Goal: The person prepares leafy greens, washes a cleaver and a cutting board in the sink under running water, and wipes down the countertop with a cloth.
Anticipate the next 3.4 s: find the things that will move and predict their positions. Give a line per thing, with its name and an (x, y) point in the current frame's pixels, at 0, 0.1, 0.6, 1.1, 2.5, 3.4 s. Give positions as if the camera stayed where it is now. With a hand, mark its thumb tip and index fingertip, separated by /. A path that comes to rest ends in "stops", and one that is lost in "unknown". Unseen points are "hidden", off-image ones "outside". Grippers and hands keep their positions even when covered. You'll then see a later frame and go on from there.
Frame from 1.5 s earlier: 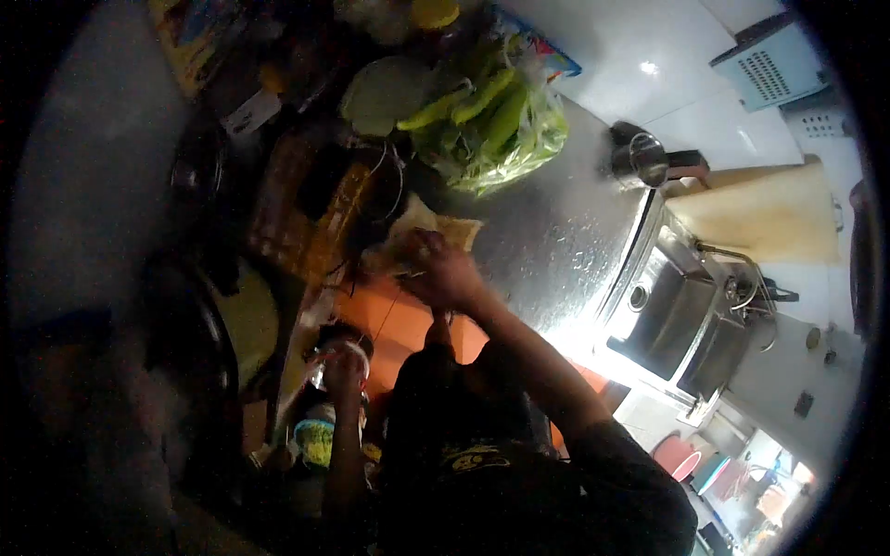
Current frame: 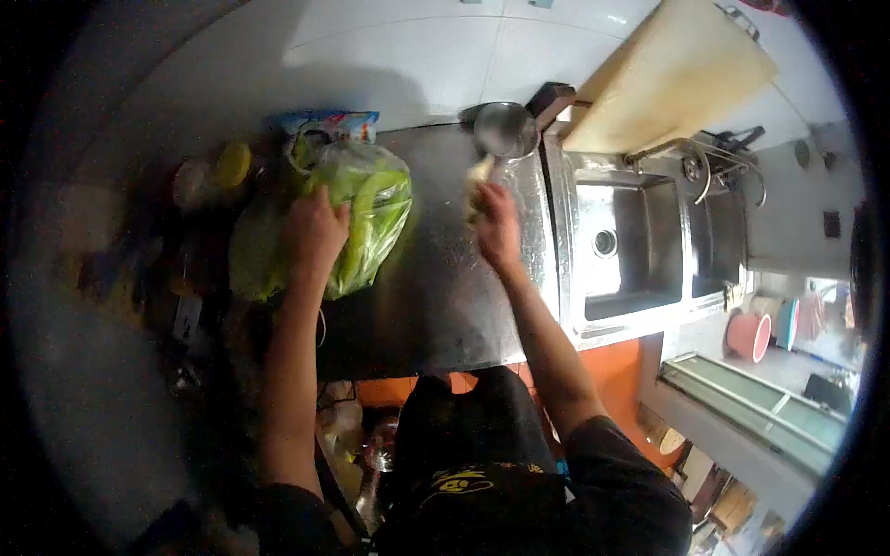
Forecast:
beige wiping cloth: (478, 185) (450, 165) (623, 240) (573, 155) (653, 259) hidden
small steel bowl: (505, 131) (505, 131) (505, 131) (500, 131) (486, 130) (486, 130)
left hand: (343, 205)/(321, 188) (333, 204)/(321, 199) (343, 195)/(332, 192) (502, 161)/(498, 152) (479, 355)/(476, 354) (472, 367)/(462, 368)
right hand: (481, 211)/(478, 189) (442, 202)/(436, 178) (620, 235)/(623, 233) (565, 177)/(563, 157) (661, 261)/(654, 256) (662, 254)/(650, 255)

